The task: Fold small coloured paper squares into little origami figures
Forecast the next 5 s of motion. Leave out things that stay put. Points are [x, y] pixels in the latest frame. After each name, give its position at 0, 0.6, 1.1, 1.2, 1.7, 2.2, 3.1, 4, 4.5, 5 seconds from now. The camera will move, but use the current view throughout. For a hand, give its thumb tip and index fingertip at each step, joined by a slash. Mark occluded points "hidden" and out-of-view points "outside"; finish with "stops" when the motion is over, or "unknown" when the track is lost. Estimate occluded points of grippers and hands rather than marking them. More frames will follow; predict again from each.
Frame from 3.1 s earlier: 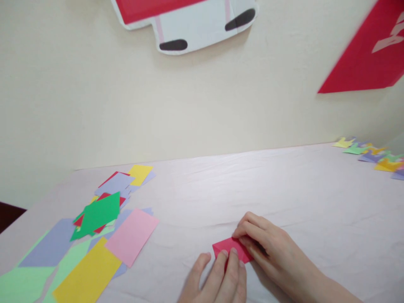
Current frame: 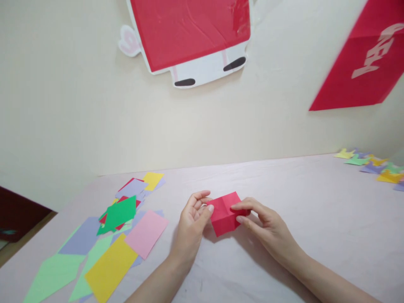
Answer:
red origami paper: [226, 213] [225, 216] [223, 220] [224, 224] [223, 225] [225, 225] [224, 224] [228, 211] [236, 214] [231, 224]
left hand: [214, 204]/[209, 195] [224, 215]/[216, 197] [219, 211]/[213, 197] [223, 214]/[217, 198] [228, 226]/[231, 221] [226, 221]/[228, 225] [224, 219]/[225, 223] [231, 221]/[232, 237] [227, 223]/[230, 227] [228, 224]/[231, 230]
right hand: [239, 217]/[232, 210] [239, 216]/[233, 217] [239, 217]/[232, 219] [239, 219]/[232, 224] [238, 222]/[232, 226] [236, 219]/[237, 215] [235, 219]/[237, 222] [238, 226]/[236, 231] [240, 221]/[233, 219] [234, 222]/[236, 227]

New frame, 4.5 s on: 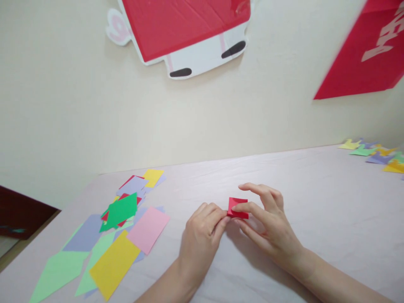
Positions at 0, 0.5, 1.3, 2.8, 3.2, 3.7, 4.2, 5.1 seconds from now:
red origami paper: [237, 209] [233, 218] [232, 218] [240, 215] [236, 216] [237, 224] [239, 223] [241, 243]
left hand: [228, 217]/[232, 221] [230, 219]/[233, 224] [237, 216]/[236, 221] [238, 221]/[240, 227] [232, 217]/[229, 228] [224, 232]/[243, 229] [222, 239]/[241, 228] [229, 256]/[239, 257]
right hand: [242, 215]/[235, 213] [236, 216]/[237, 222] [232, 216]/[237, 221] [239, 205]/[241, 214] [236, 208]/[239, 219] [239, 216]/[232, 208] [259, 226]/[240, 217] [249, 243]/[253, 250]

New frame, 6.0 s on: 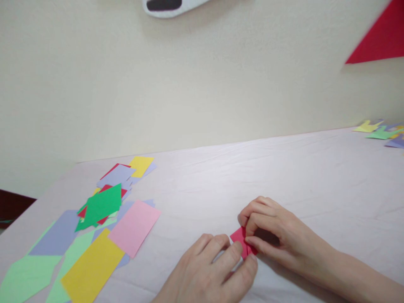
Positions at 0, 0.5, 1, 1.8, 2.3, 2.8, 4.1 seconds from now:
red origami paper: [244, 242] [243, 242] [243, 241] [245, 239] [248, 240] [247, 241] [233, 244]
left hand: [242, 269]/[251, 259] [245, 275]/[250, 260] [243, 273]/[252, 258] [246, 274]/[252, 259] [244, 273]/[252, 260] [239, 270]/[250, 261] [235, 262]/[237, 248]
right hand: [248, 235]/[256, 247] [249, 233]/[255, 246] [247, 232]/[254, 245] [252, 243]/[248, 237] [261, 229]/[245, 222] [259, 238]/[244, 224] [248, 240]/[241, 253]

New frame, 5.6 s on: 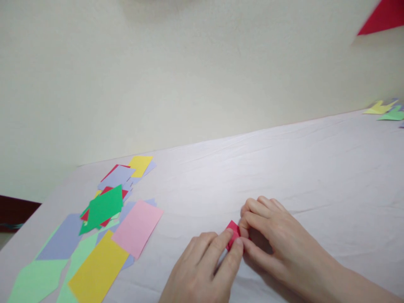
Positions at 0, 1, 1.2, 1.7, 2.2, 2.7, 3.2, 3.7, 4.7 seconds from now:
red origami paper: [233, 235] [235, 239] [235, 239] [236, 238] [235, 240] [235, 240] [237, 242] [236, 246] [243, 238]
left hand: [221, 257]/[240, 244] [220, 257]/[235, 244] [222, 260]/[236, 246] [221, 260]/[235, 246] [223, 262]/[235, 248] [226, 261]/[232, 252] [221, 268]/[232, 258] [226, 247]/[230, 230] [227, 267]/[246, 250]
right hand: [241, 232]/[246, 245] [240, 230]/[247, 245] [241, 231]/[249, 246] [248, 235]/[245, 241] [255, 232]/[241, 238] [246, 233]/[242, 240] [254, 229]/[242, 239] [242, 254]/[238, 251] [256, 238]/[255, 248]

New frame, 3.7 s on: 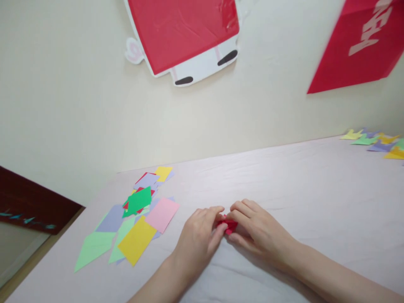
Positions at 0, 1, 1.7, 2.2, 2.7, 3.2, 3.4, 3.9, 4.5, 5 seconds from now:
left hand: [222, 225]/[225, 213] [223, 239]/[236, 229] [226, 240]/[231, 237] [227, 238]/[235, 232] [229, 239]/[237, 232] [230, 241]/[237, 233] [228, 239]/[238, 231] [221, 241]/[237, 235] [220, 242]/[231, 218] [226, 240]/[234, 227]
right hand: [233, 233]/[230, 229] [243, 222]/[242, 229] [240, 218]/[241, 225] [241, 219]/[241, 222] [241, 217]/[242, 223] [241, 218]/[238, 220] [241, 221]/[236, 220] [248, 217]/[236, 215] [241, 227]/[234, 216] [242, 230]/[232, 219]

